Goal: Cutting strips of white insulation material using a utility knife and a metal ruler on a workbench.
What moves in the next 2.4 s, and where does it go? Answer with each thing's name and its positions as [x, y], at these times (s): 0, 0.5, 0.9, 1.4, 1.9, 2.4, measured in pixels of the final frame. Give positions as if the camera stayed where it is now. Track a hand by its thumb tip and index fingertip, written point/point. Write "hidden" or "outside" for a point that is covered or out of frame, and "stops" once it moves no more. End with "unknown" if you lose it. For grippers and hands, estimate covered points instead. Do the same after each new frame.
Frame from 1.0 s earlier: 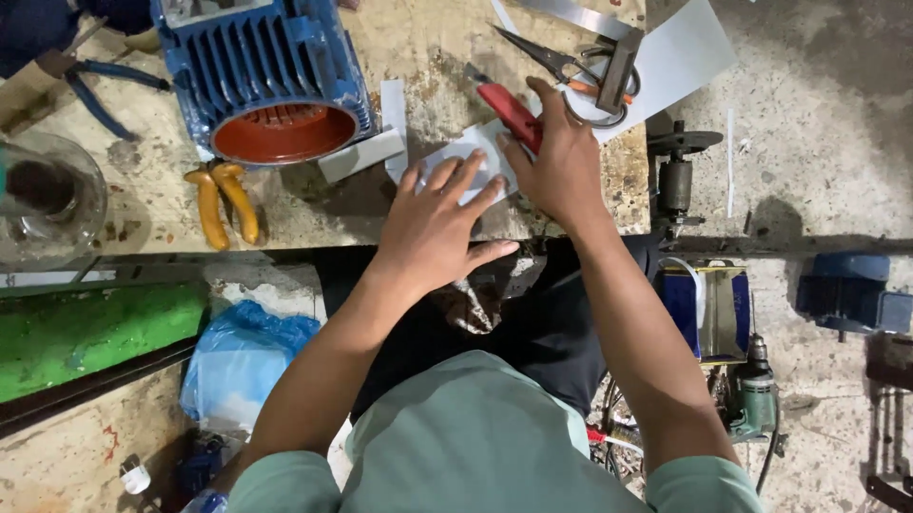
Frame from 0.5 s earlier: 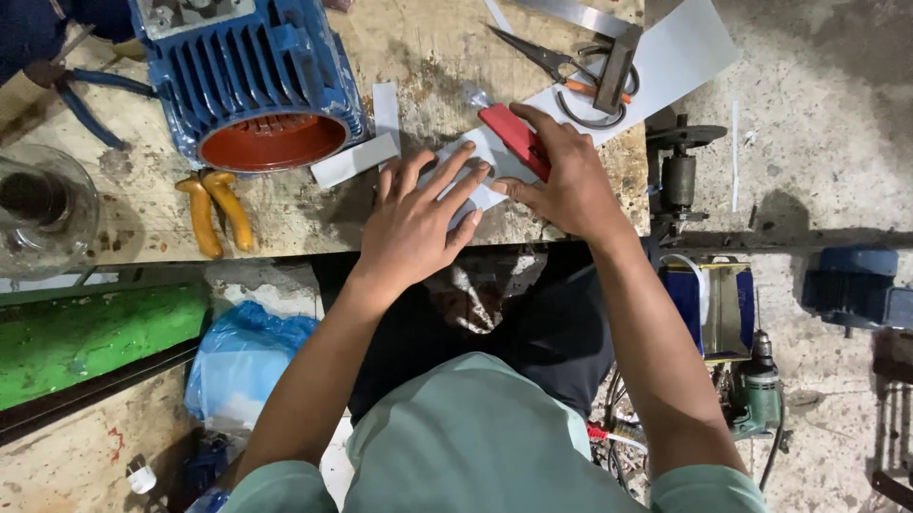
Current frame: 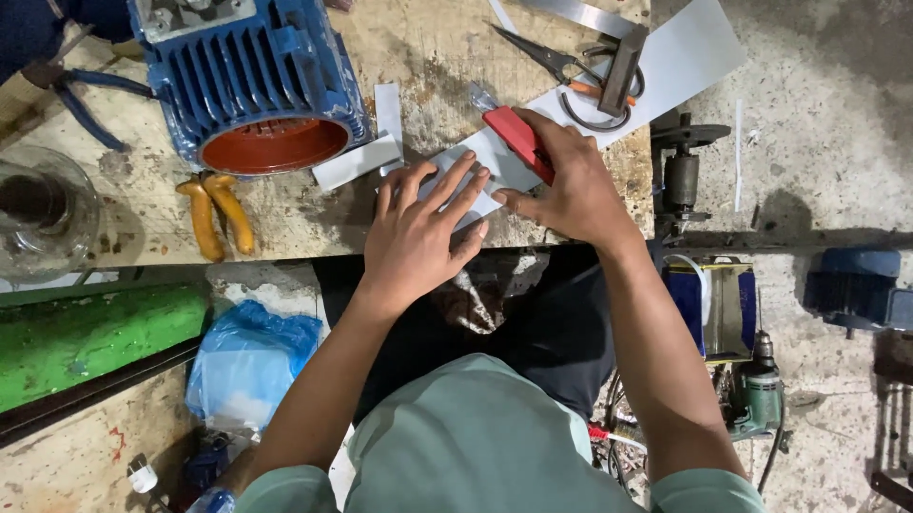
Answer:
red utility knife: [519, 140] [516, 143] [514, 145] [514, 146] [517, 146] [505, 172]
left hand: [481, 225]/[484, 175] [477, 227]/[481, 176] [479, 225]/[482, 176] [475, 184]/[478, 174] [487, 192]/[476, 176] [481, 215]/[473, 160]
right hand: [497, 198]/[510, 114] [500, 200]/[514, 114] [497, 202]/[512, 114] [499, 203]/[512, 113] [505, 175]/[517, 119] [520, 201]/[505, 148]

